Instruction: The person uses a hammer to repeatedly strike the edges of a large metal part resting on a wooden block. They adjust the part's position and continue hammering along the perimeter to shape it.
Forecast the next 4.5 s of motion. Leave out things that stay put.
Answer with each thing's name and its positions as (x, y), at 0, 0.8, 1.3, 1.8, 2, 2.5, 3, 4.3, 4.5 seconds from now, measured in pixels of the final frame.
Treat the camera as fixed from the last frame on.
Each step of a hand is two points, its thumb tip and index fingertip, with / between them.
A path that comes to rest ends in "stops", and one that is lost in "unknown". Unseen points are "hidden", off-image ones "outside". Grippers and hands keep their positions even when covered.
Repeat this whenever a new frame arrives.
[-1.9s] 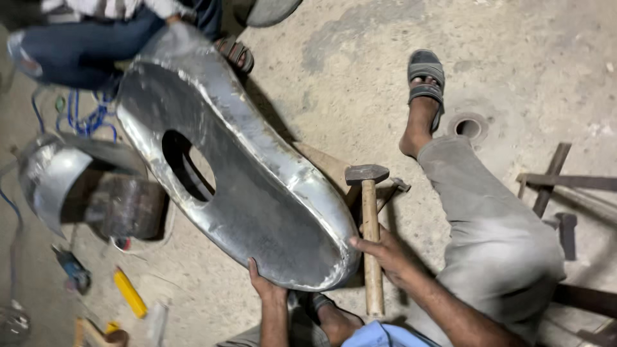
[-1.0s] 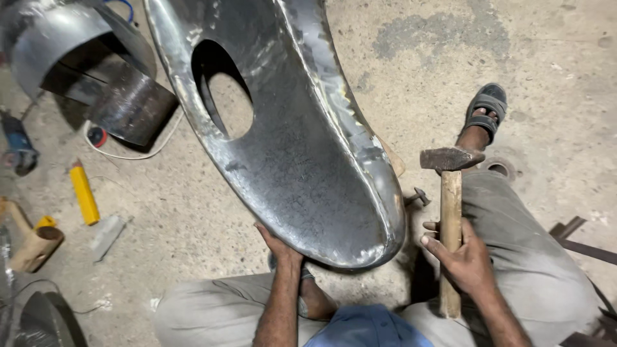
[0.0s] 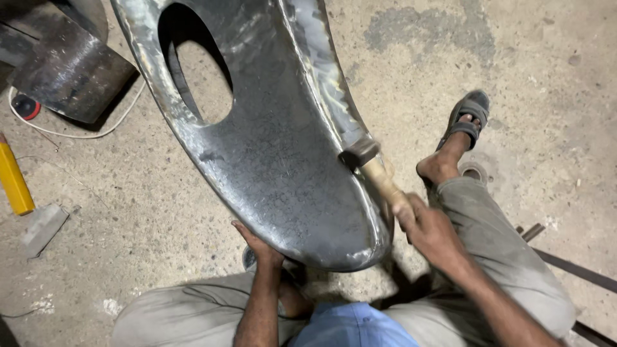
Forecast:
large steel shell with oval hole: (265, 120) (271, 134) (270, 122) (275, 118) (274, 116) (273, 115) (276, 113) (272, 114) (267, 113)
heavy cross-peen hammer with wooden handle: (383, 181) (475, 205) (421, 193) (388, 177) (396, 175) (433, 176) (446, 173) (427, 192) (424, 215)
left hand: (233, 230)/(253, 215) (236, 231)/(254, 208) (234, 225)/(250, 207) (237, 211)/(262, 196) (231, 191)/(233, 198) (255, 104)/(237, 109) (253, 108)/(243, 127) (250, 106)/(237, 128) (245, 101)/(234, 124)
right hand: (400, 212)/(402, 219) (441, 234)/(428, 213) (414, 212)/(417, 200) (402, 207)/(410, 203) (400, 210)/(415, 201) (432, 224)/(432, 204) (434, 220)/(441, 206) (427, 233)/(434, 220) (413, 235)/(424, 220)

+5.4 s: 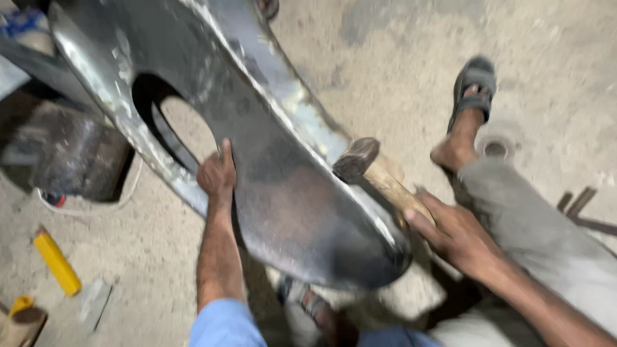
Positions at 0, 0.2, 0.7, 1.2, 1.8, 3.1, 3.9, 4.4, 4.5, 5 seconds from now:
large steel shell with oval hole: (236, 135) (240, 125) (240, 125) (246, 148) (266, 151) (219, 127) (243, 139) (248, 136) stops
heavy cross-peen hammer with wooden handle: (388, 185) (431, 167) (408, 174) (389, 190) (437, 167) (414, 227) (389, 200) (429, 218) (387, 193) (384, 183)
left hand: (227, 136)/(221, 153) (227, 138)/(222, 155) (225, 140)/(222, 157) (229, 141)/(225, 157) (232, 141)/(231, 166) (204, 144)/(210, 162) (217, 127)/(227, 159) (223, 130)/(237, 159) (223, 129)/(236, 158) (220, 127)/(232, 159)
right hand: (413, 219)/(418, 208) (441, 202)/(429, 196) (423, 195)/(416, 188) (417, 217)/(425, 216) (438, 212)/(433, 186) (405, 259)/(411, 247) (415, 236)/(409, 218) (422, 242)/(411, 213) (405, 225)/(424, 212) (404, 212)/(407, 206)

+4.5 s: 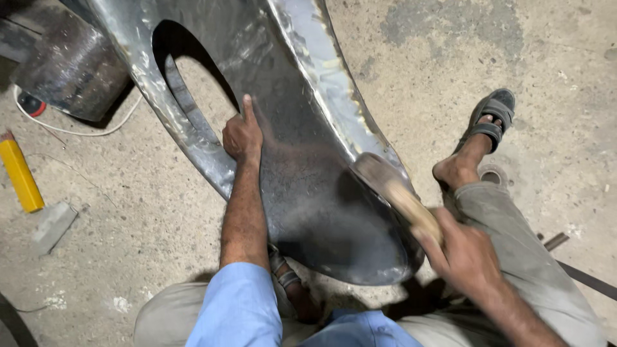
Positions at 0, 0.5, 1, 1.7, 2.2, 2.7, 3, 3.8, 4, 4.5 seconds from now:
large steel shell with oval hole: (272, 116) (270, 118) (270, 116) (271, 129) (277, 121) (273, 119) (268, 117) (262, 104) (265, 103) (257, 96)
heavy cross-peen hammer with wooden handle: (403, 200) (404, 190) (403, 175) (402, 222) (477, 242) (424, 226) (448, 227) (438, 228) (406, 214) (399, 210)
left hand: (247, 100)/(251, 133) (244, 98)/(247, 133) (244, 97)/(246, 128) (246, 101)/(251, 133) (245, 99)/(249, 131) (246, 91)/(248, 126) (242, 90)/(245, 124) (238, 86)/(241, 120) (238, 84)/(241, 115) (236, 79)/(240, 112)
right hand: (416, 234)/(435, 225) (420, 222)/(421, 217) (414, 207)/(420, 206) (421, 255)/(429, 243) (465, 268)/(466, 240) (432, 255)/(440, 240) (455, 265)/(460, 229) (448, 267)/(446, 251) (433, 250)/(443, 249) (425, 251)/(439, 244)

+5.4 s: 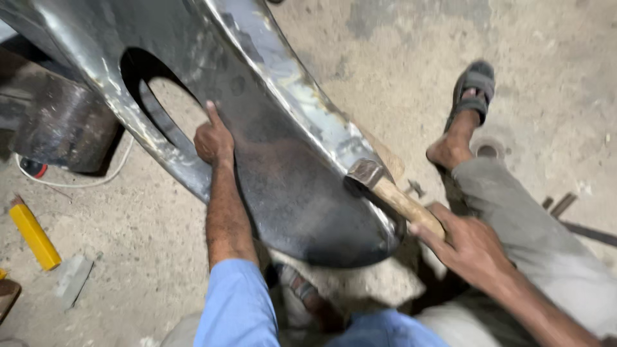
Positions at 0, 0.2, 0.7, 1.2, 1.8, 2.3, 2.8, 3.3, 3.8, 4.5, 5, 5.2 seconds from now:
large steel shell with oval hole: (236, 111) (246, 120) (249, 125) (249, 133) (266, 137) (265, 131) (256, 132) (264, 117) (269, 133) (278, 131) (269, 145) (282, 138)
heavy cross-peen hammer with wooden handle: (393, 195) (429, 226) (395, 214) (393, 201) (421, 199) (401, 214) (405, 175) (431, 165) (393, 214) (410, 192) (453, 252) (443, 248)
left hand: (212, 97)/(223, 129) (216, 106)/(227, 138) (217, 110)/(231, 139) (218, 113)/(230, 144) (219, 112)/(229, 140) (221, 104)/(232, 133) (222, 101)/(234, 132) (221, 101)/(234, 126) (227, 107)/(239, 134) (239, 109)/(250, 133) (331, 157)/(304, 128) (373, 194)/(341, 157)
right hand: (424, 235)/(434, 226) (440, 263)/(443, 239) (417, 236)/(422, 213) (418, 233)/(428, 238) (435, 238)/(431, 222) (429, 245)/(446, 225) (424, 209)/(429, 201) (437, 198)/(426, 191) (411, 235)/(445, 214) (429, 227)/(451, 211) (439, 264)/(441, 267) (434, 262)/(433, 262)

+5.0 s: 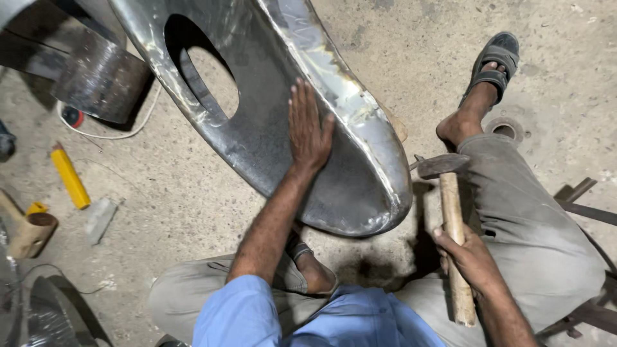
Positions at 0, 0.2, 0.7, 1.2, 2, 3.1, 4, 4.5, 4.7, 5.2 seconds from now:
large steel shell with oval hole: (270, 101) (281, 92) (284, 92) (284, 95) (273, 96) (248, 83) (264, 67) (269, 84) (270, 88) (281, 82)
heavy cross-peen hammer with wooden handle: (452, 222) (443, 218) (449, 222) (443, 217) (430, 242) (415, 148) hidden hidden hidden hidden
small claw hammer: (415, 164) hidden hidden hidden hidden (425, 164) (387, 100) (385, 85) (381, 87) (390, 87)
left hand: (332, 116)/(307, 85) (371, 156)/(342, 116) (348, 99)/(310, 68) (383, 155)/(340, 110) (235, 182)/(255, 173) (233, 184)/(250, 166) (236, 185)/(254, 166) (233, 190)/(258, 166) (235, 192)/(261, 171) (248, 189)/(272, 170)
right hand: (436, 233)/(439, 237) (432, 231)/(431, 231) (431, 233)/(430, 232) (429, 229)/(428, 225) (416, 233)/(416, 233) (407, 171)/(417, 174) (386, 118)/(395, 97) (386, 109)/(391, 96) (385, 111)/(390, 96) (390, 110)/(401, 91)

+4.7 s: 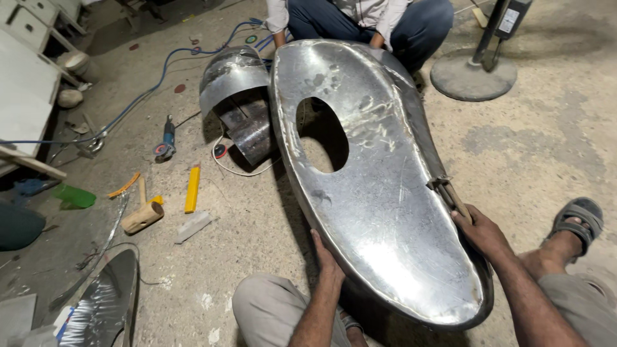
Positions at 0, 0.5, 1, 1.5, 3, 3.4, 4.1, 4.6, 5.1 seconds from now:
large steel shell with oval hole: (371, 173) (379, 174) (376, 171) (370, 172) (382, 171) (383, 175) (383, 171) (390, 174) (391, 178)
small claw hammer: (453, 200) (460, 201) (456, 203) (452, 206) (465, 222) (468, 226) (470, 222) (516, 270) (516, 272)
left hand: (312, 236)/(331, 233) (317, 241)/(337, 239) (248, 129)/(224, 140) (307, 231)/(330, 231) (445, 238)/(424, 209) (430, 194)/(409, 174) (442, 223)/(427, 194) (449, 259)/(446, 223) (446, 247)/(431, 210)
right hand: (454, 215)/(458, 210) (458, 215)/(468, 209) (454, 217)/(465, 213) (453, 220)/(463, 214) (460, 233)/(473, 221) (464, 235)/(476, 224) (465, 234)/(475, 226) (508, 288)/(509, 289) (511, 306)/(519, 289)

